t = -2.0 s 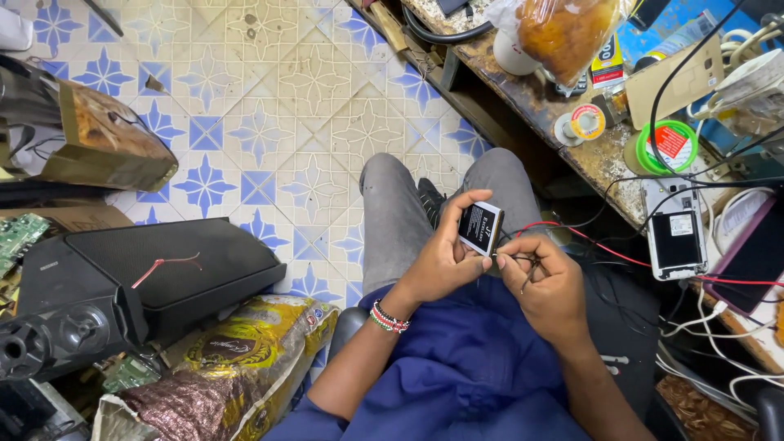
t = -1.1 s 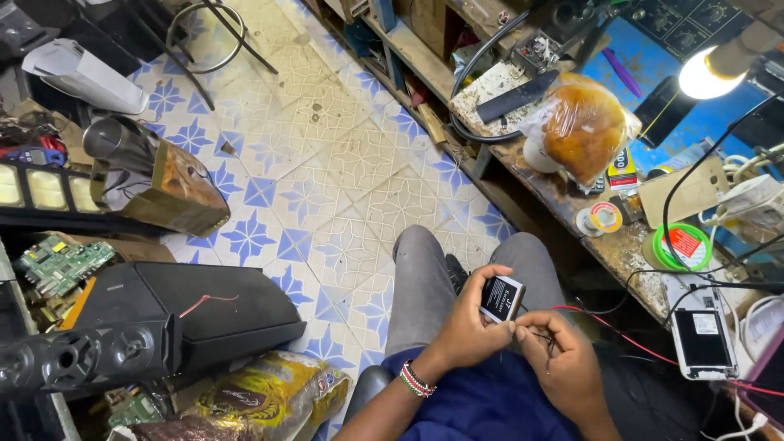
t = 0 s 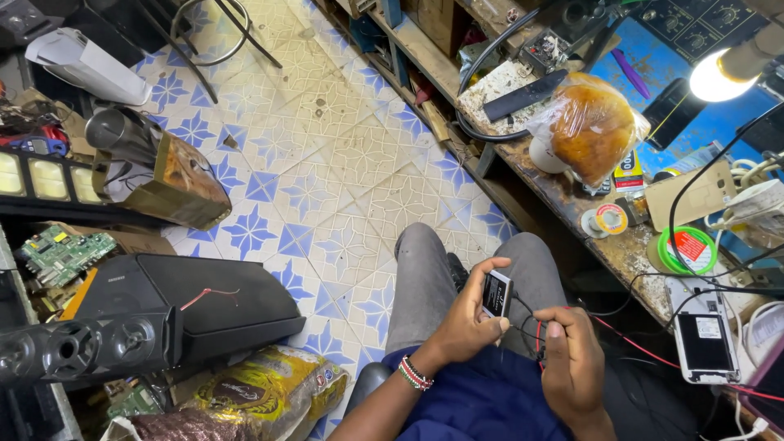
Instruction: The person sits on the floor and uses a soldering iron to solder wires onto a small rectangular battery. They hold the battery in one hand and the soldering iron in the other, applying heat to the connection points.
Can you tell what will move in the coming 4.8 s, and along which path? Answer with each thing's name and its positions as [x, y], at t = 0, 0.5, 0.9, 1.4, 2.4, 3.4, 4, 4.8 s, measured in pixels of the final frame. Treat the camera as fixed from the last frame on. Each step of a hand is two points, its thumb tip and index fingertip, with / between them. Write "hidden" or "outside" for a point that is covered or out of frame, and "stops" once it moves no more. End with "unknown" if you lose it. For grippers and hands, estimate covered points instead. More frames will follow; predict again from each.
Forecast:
red and black test leads: [539, 330] [538, 316] [538, 315] [539, 315] [546, 320] [546, 313] [546, 312] [547, 319]
right hand: [556, 324]/[536, 312] [530, 327]/[528, 320] [523, 324]/[525, 320] [524, 324]/[525, 321] [515, 333]/[513, 332] [528, 324]/[530, 322] [530, 325]/[535, 321] [527, 326]/[528, 328]

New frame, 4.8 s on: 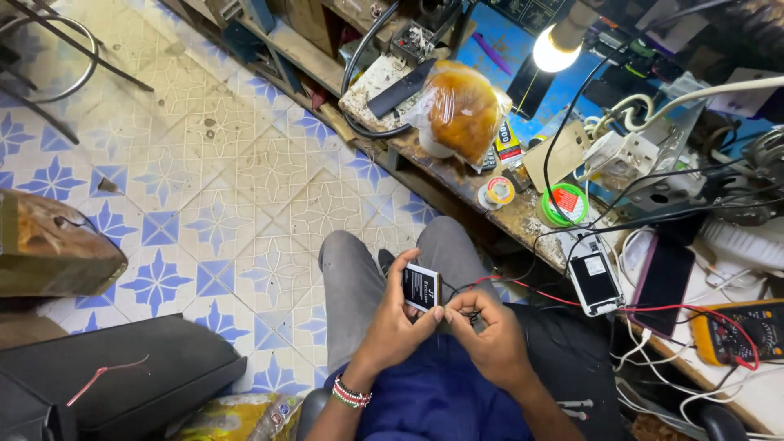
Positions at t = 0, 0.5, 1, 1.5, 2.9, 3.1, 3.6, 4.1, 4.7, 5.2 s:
left hand: [440, 309]/[416, 252] [438, 313]/[420, 258] [433, 308]/[420, 256] [432, 310]/[422, 258] [444, 311]/[422, 247] [445, 320]/[418, 251] [441, 326]/[416, 254] [436, 321]/[413, 252] [434, 315]/[414, 253] [431, 303]/[430, 291]
right hand: [448, 314]/[450, 315] [438, 323]/[436, 317] [441, 319]/[443, 309] [443, 314]/[442, 307] [449, 314]/[448, 312] [450, 313]/[450, 311] [453, 310]/[450, 302] [448, 314]/[451, 306] [441, 320]/[440, 309] [465, 297]/[460, 293]

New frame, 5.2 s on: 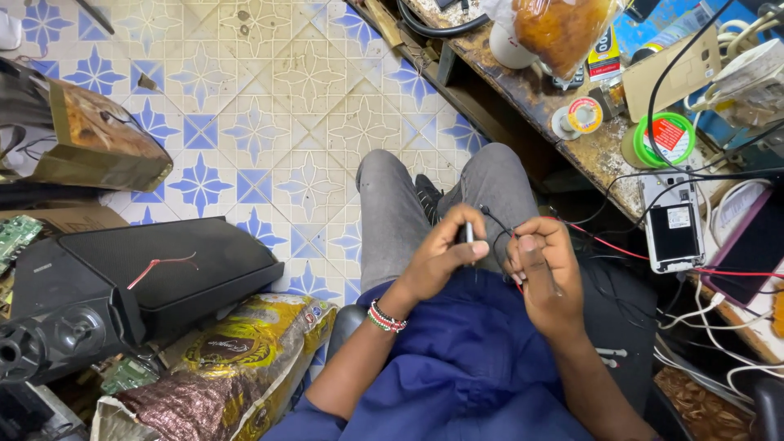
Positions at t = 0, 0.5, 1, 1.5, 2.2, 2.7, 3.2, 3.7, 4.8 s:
black and silver phone battery: [468, 235] [472, 243] [462, 263] [465, 262] stops
left hand: [484, 242]/[483, 228] [501, 245]/[505, 228] [486, 235]/[489, 239] [495, 242]/[493, 247] [499, 243]/[493, 235] stops
right hand: [525, 240]/[518, 235] [518, 245]/[508, 238] [550, 234]/[543, 225] [534, 242]/[502, 217] [512, 233]/[516, 228] [513, 234]/[516, 228] [512, 233]/[515, 226] [513, 235]/[515, 229] [510, 240]/[514, 235]

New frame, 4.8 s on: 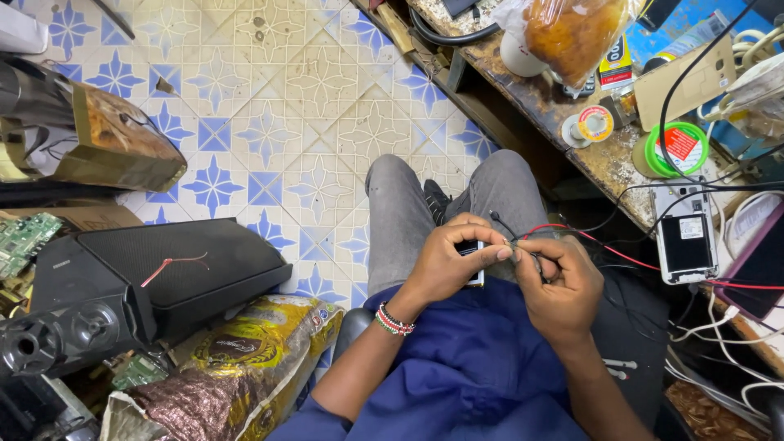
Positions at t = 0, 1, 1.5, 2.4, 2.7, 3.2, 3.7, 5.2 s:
black and silver phone battery: [474, 262] [475, 264] [476, 263] [467, 261] [454, 248] [462, 230] [479, 232] [474, 228]
left hand: [510, 254]/[505, 240] [508, 251]/[505, 247] [510, 250]/[507, 247] [499, 232]/[501, 226] [466, 214]/[476, 199] [490, 237]/[483, 195] [478, 264]/[491, 196] [487, 259]/[482, 191]
right hand: [519, 246]/[524, 241] [523, 248]/[522, 247] [529, 249]/[530, 243] [503, 248]/[510, 240] [516, 243]/[517, 240] [519, 243]/[517, 241] [511, 249]/[509, 247] [508, 253]/[501, 246]

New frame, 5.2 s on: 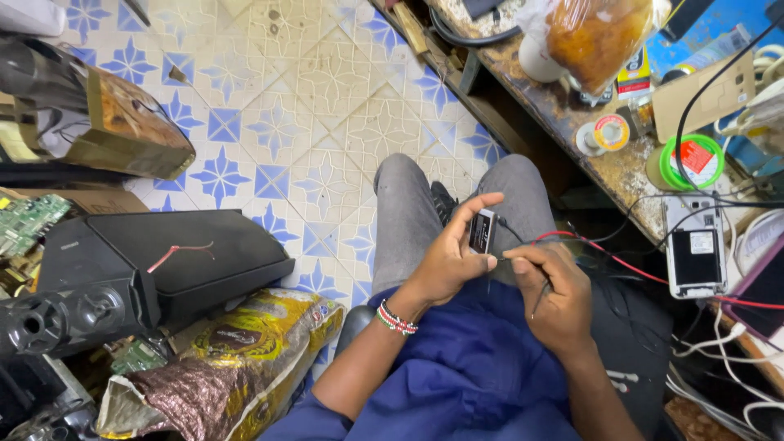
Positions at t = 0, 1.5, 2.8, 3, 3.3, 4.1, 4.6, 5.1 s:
right hand: [516, 258]/[510, 250] [544, 263]/[523, 257] [521, 268]/[518, 251] [524, 265]/[508, 261] [501, 269]/[501, 260] [512, 267]/[500, 257] [520, 258]/[516, 243] [523, 256]/[518, 250]

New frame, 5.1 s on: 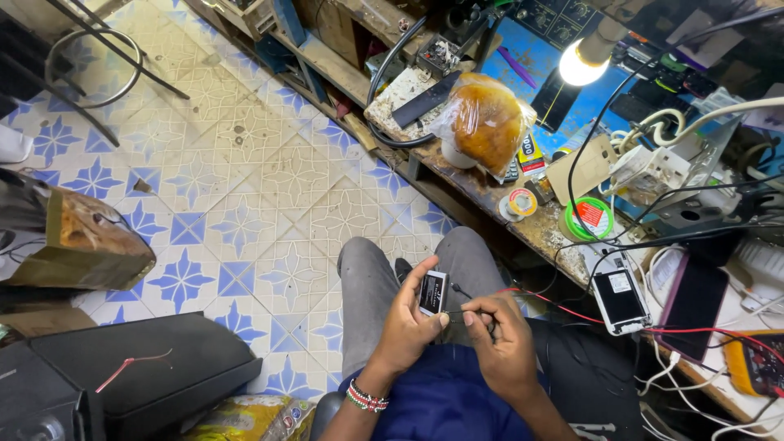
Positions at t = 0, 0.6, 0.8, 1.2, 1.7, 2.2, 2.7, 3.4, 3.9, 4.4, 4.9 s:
left hand: [450, 313]/[436, 260] [452, 332]/[431, 259] [455, 331]/[434, 259] [458, 330]/[436, 257] [457, 329]/[437, 257] [459, 326]/[442, 260] [457, 331]/[437, 258] [456, 329]/[436, 257] [456, 324]/[442, 266] [458, 331]/[439, 259] [459, 331]/[439, 258]
right hand: [468, 313]/[465, 309] [464, 324]/[466, 315] [462, 322]/[465, 312] [463, 320]/[465, 314] [463, 324]/[465, 321] [461, 328]/[461, 326] [462, 323]/[464, 319] [463, 321]/[466, 319] [458, 325]/[462, 325] [464, 320]/[466, 317] [464, 319]/[467, 316]

